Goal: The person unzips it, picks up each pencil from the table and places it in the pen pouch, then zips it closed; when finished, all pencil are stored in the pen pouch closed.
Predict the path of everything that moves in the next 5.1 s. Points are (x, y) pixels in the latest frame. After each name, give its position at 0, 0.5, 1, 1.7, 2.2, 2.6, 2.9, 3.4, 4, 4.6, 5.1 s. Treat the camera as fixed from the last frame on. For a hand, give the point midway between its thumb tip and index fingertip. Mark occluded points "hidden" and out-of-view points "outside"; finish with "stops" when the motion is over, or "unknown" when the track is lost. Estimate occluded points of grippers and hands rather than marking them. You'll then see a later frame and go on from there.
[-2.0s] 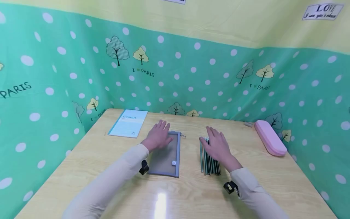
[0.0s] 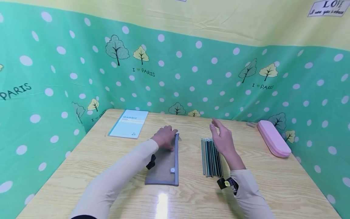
gray mesh zipper pen pouch: (165, 161) (164, 163) (163, 163) (165, 164) (169, 162) (169, 159) (170, 156) (172, 155) (170, 153) stops
left hand: (173, 142) (174, 139) (174, 135) (175, 137) (178, 135) (178, 131) (177, 130) (176, 127) (173, 125) (173, 124) (175, 125)
right hand: (211, 121) (202, 126) (178, 138) (179, 138) (183, 139) (184, 141) (184, 146) (187, 157) (187, 172) (188, 173) (186, 170)

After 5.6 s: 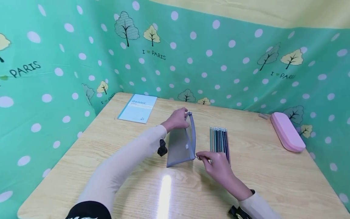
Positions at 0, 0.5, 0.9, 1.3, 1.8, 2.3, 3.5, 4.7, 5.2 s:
pink pencil: (229, 147) (229, 147) (229, 147) (229, 147) (229, 147) (230, 147) (230, 147) (209, 138) (198, 133)
right hand: (197, 157) (199, 155) (211, 143) (230, 135) (229, 137) (227, 141) (227, 140) (210, 127) (199, 122)

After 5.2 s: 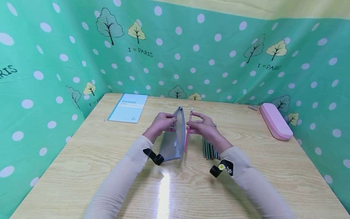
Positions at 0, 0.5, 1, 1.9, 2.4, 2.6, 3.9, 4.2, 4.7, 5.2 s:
pink pencil: (188, 130) (184, 125) (182, 124) (181, 125) (182, 130) (182, 130) (181, 132) stops
right hand: (189, 119) (184, 116) (181, 117) (178, 122) (195, 118) (204, 118) (215, 130) stops

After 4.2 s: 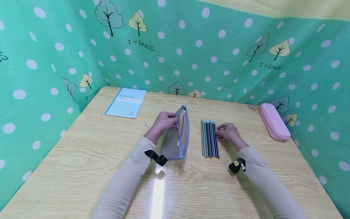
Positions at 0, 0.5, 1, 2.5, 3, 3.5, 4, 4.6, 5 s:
dark blue pencil: (217, 140) (219, 141) (218, 140) (215, 133) (211, 131) (204, 131) (201, 131) (196, 130) (194, 130)
right hand: (215, 131) (216, 132) (217, 131) (216, 118) (210, 116) (204, 114) (201, 114) (194, 114) (192, 113)

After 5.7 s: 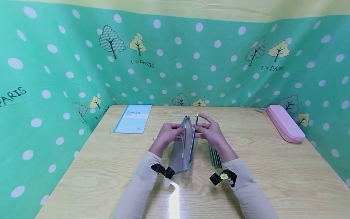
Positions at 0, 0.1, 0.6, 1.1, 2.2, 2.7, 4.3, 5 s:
dark blue pencil: (194, 137) (193, 136) (191, 136) (187, 137) (185, 138) (185, 138) hidden hidden
right hand: (196, 120) (196, 120) (193, 121) (188, 125) (185, 129) (185, 128) (219, 133) (220, 135)

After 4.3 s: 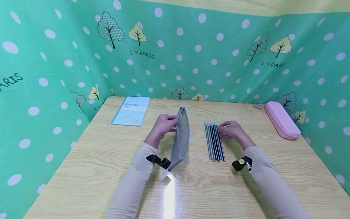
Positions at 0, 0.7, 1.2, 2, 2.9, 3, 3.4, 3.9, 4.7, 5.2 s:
dark blue striped pencil: (221, 142) (222, 142) (222, 143) (222, 139) (213, 134) (211, 133) (206, 131) (202, 129) (192, 128) (189, 129)
right hand: (218, 128) (219, 130) (218, 131) (219, 126) (214, 118) (213, 117) (208, 114) (204, 111) (195, 110) (193, 110)

